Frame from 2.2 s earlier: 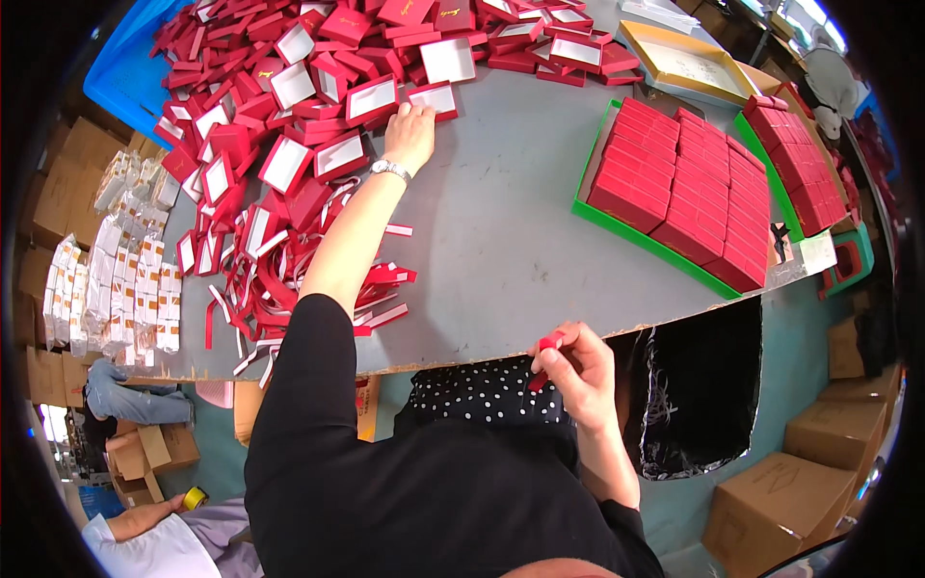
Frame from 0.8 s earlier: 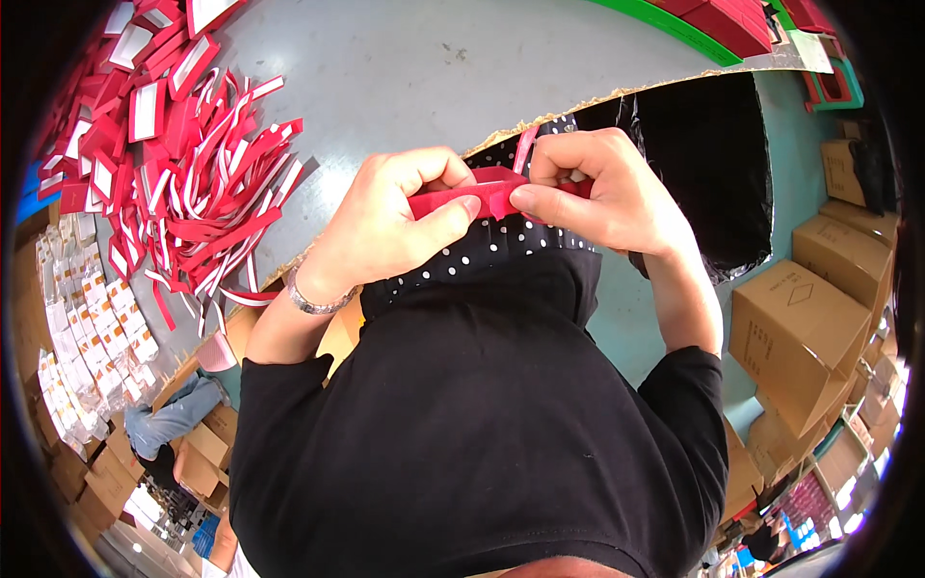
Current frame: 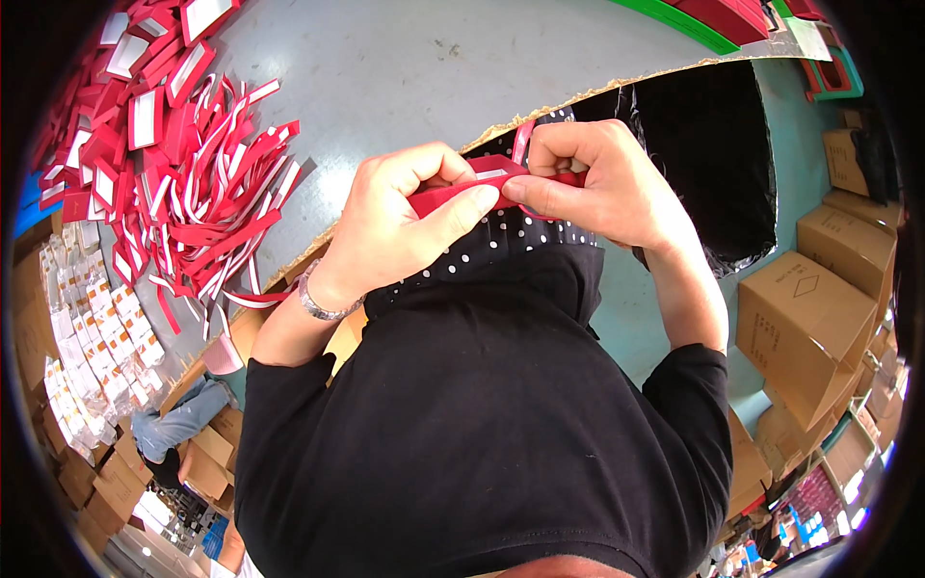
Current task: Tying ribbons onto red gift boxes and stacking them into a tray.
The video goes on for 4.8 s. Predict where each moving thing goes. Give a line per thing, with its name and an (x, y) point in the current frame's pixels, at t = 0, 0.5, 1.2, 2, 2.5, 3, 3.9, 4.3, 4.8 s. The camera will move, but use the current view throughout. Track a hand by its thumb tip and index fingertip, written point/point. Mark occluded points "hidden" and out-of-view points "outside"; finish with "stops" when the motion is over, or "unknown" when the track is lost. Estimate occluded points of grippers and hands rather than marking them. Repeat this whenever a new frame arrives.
red gift box lid: (470, 185) (437, 166) (365, 165) (370, 177) (332, 164) (305, 144) (463, 86) (457, 114) (436, 114)
red ribbon: (515, 188) (519, 172) (429, 165) (416, 175) (403, 153) (372, 153) (482, 149) (502, 166) (490, 156)
left hand: (479, 193)/(466, 192) (442, 180)/(421, 181) (274, 186)/(275, 184) (263, 200)/(277, 191) (221, 199)/(263, 167) (226, 161)/(260, 143) (447, 177)/(403, 63) (483, 171)/(458, 136) (451, 164)/(416, 138)
right hand: (515, 191)/(561, 187) (577, 149)/(585, 132) (511, 175)/(490, 133) (516, 156)/(536, 169) (491, 161)/(481, 152) (443, 179)/(443, 171) (500, 165)/(505, 151) (526, 210)/(518, 152) (568, 149)/(562, 144)

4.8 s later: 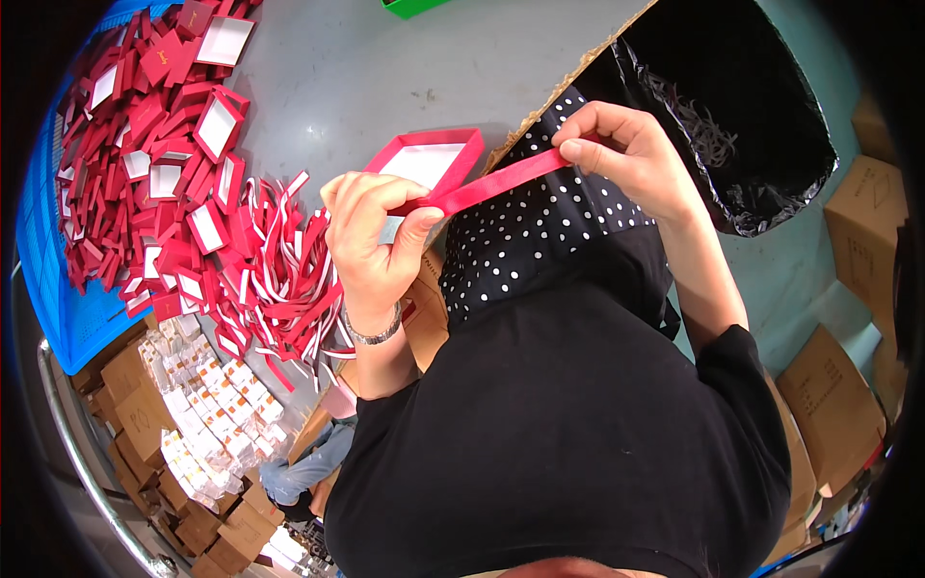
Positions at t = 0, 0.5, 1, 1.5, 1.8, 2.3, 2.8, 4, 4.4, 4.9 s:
red gift box lid: (422, 171) (448, 183) (452, 192) (425, 201) (440, 211) (420, 207) hidden outside stops
red ribbon: (488, 186) (477, 189) (473, 205) (443, 247) (440, 261) (428, 213) hidden hidden hidden hidden
left hand: (450, 210)/(417, 196) (431, 236)/(406, 216) (418, 246)/(397, 229) (402, 265)/(366, 264) (393, 264)/(370, 255) (353, 215)/(370, 219) (362, 154)/(377, 135) (399, 162)/(407, 160) (349, 213)/(341, 219) (345, 197)/(352, 187)
right hand: (563, 147)/(559, 143) (548, 141)/(546, 135) (540, 150)/(540, 147) (494, 217)/(511, 179) (488, 226)/(487, 160) (464, 175)/(455, 190) unknown

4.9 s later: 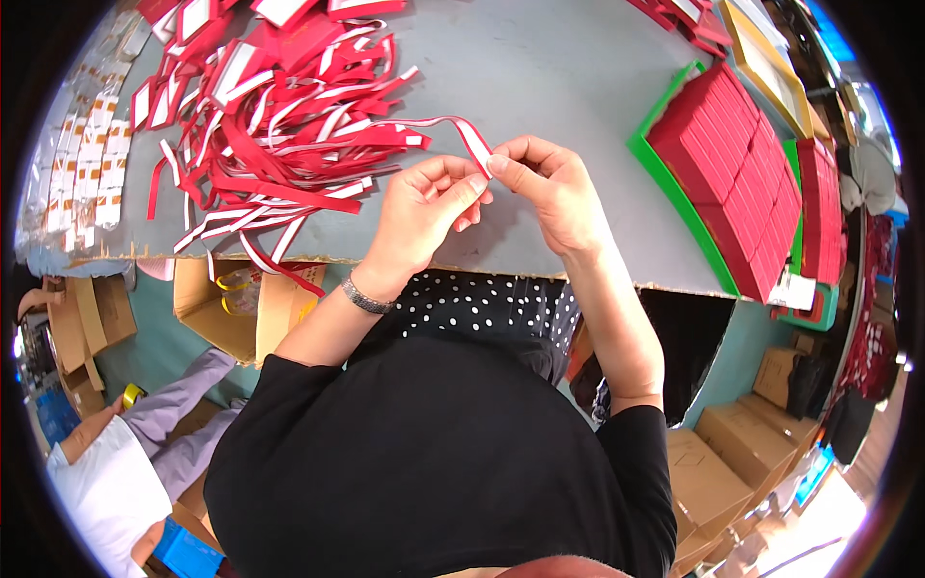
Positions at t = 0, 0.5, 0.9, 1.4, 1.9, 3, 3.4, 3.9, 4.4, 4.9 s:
red ribbon: (460, 130) (503, 159) (482, 181) (547, 259) (561, 394) (567, 254) (582, 262) (564, 266) (563, 233) (570, 279)
white ribbon backing strip: (470, 140) (510, 171) (482, 181) (592, 270) (635, 381) hidden hidden hidden hidden hidden
left hand: (476, 179)/(483, 176) (512, 214)/(520, 212) (527, 228)/(526, 228) (520, 349)/(503, 345) (475, 402)/(486, 402) (536, 217)/(536, 224) (523, 205)/(525, 212) (564, 219)/(539, 228) (575, 223)/(564, 227) (465, 1)/outside
right hand: (494, 161)/(489, 163) (529, 201)/(527, 197) (553, 244)/(557, 230) (629, 266)/(630, 261) (670, 405)/(672, 405) (597, 273)/(591, 255) (588, 268)/(582, 239) (566, 271)/(576, 251) (550, 245)/(579, 237) (574, 251)/(590, 252)

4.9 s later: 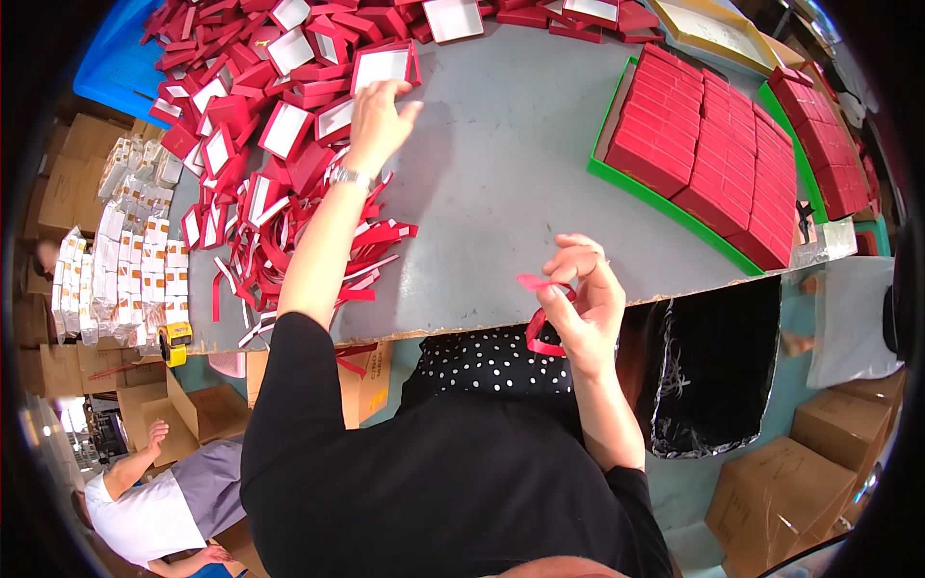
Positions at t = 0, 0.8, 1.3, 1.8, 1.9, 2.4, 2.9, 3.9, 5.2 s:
red gift box lid: (384, 68) (470, 249) (515, 406) (543, 362) (546, 365) (545, 363) (543, 361) (492, 321) (447, 312)
red ribbon: (546, 311) (552, 328) (612, 341) (574, 380) (567, 375) (560, 366) (562, 367) (536, 309) (499, 327)
left hand: (415, 99)/(406, 86) (445, 200)/(468, 202) (466, 430)/(493, 410) (540, 375)/(534, 365) (543, 380)/(538, 366) unknown
right hand: (544, 285)/(556, 281) (568, 289)/(580, 280) (651, 298)/(658, 292) (586, 369)/(601, 372) (579, 366)/(596, 369) (560, 361)/(581, 366) (562, 364)/(583, 368) (516, 369)/(537, 334) (580, 339)/(585, 343)

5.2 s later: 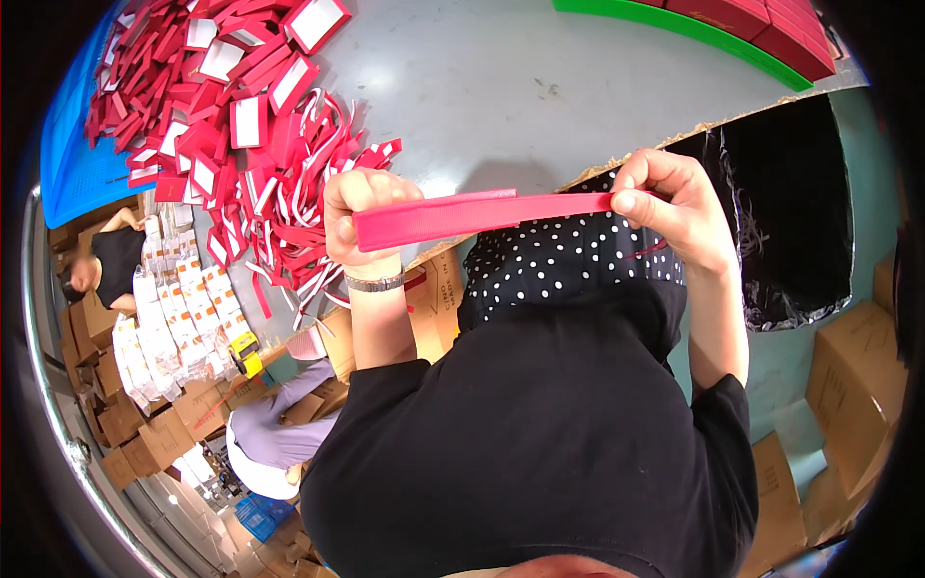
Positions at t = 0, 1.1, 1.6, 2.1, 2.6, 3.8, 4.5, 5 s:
red gift box lid: (434, 217) (416, 169) (506, 130) (494, 166) (525, 185) (500, 136) (492, 134) hidden
red ribbon: (499, 212) (477, 189) (534, 188) (560, 202) (540, 198) (519, 138) (511, 140) hidden
left hand: (337, 238)/(362, 227) (336, 181)/(369, 165) (550, 205)/(530, 163) (512, 200)/(455, 183) (498, 219)/(458, 196) (383, 122)/(446, 145) (414, 109)/(467, 136) (438, 95)/(485, 81)
right hand: (613, 199)/(623, 203) (514, 204)/(501, 195) (560, 187)/(566, 177) (653, 198)/(649, 199) (608, 173)/(604, 170) (599, 118)/(570, 110) (563, 137)/(553, 137) unknown

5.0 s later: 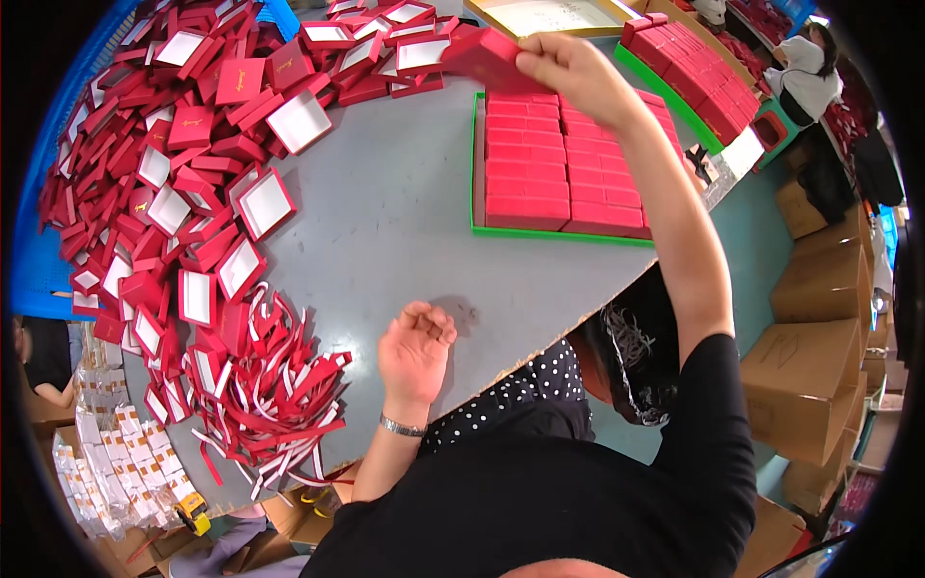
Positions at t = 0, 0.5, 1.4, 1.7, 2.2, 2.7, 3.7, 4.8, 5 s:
red gift box lid: (496, 61) (522, 84) (523, 87) (523, 86) (519, 75) stops
left hand: (388, 320)/(423, 307) (393, 320)/(424, 312) (392, 313)/(426, 306) (396, 312)/(428, 304) (410, 273)/(434, 255) (473, 82)/(483, 78) (434, 117)/(453, 109) stops
right hand: (516, 61)/(520, 65) (491, 64)/(507, 82) (494, 79)/(507, 86) (501, 75)/(498, 70) (563, 25)/(540, 9) (679, 123)/(664, 108) (677, 192)/(681, 198) (647, 134)/(644, 119) (649, 130)/(647, 117)

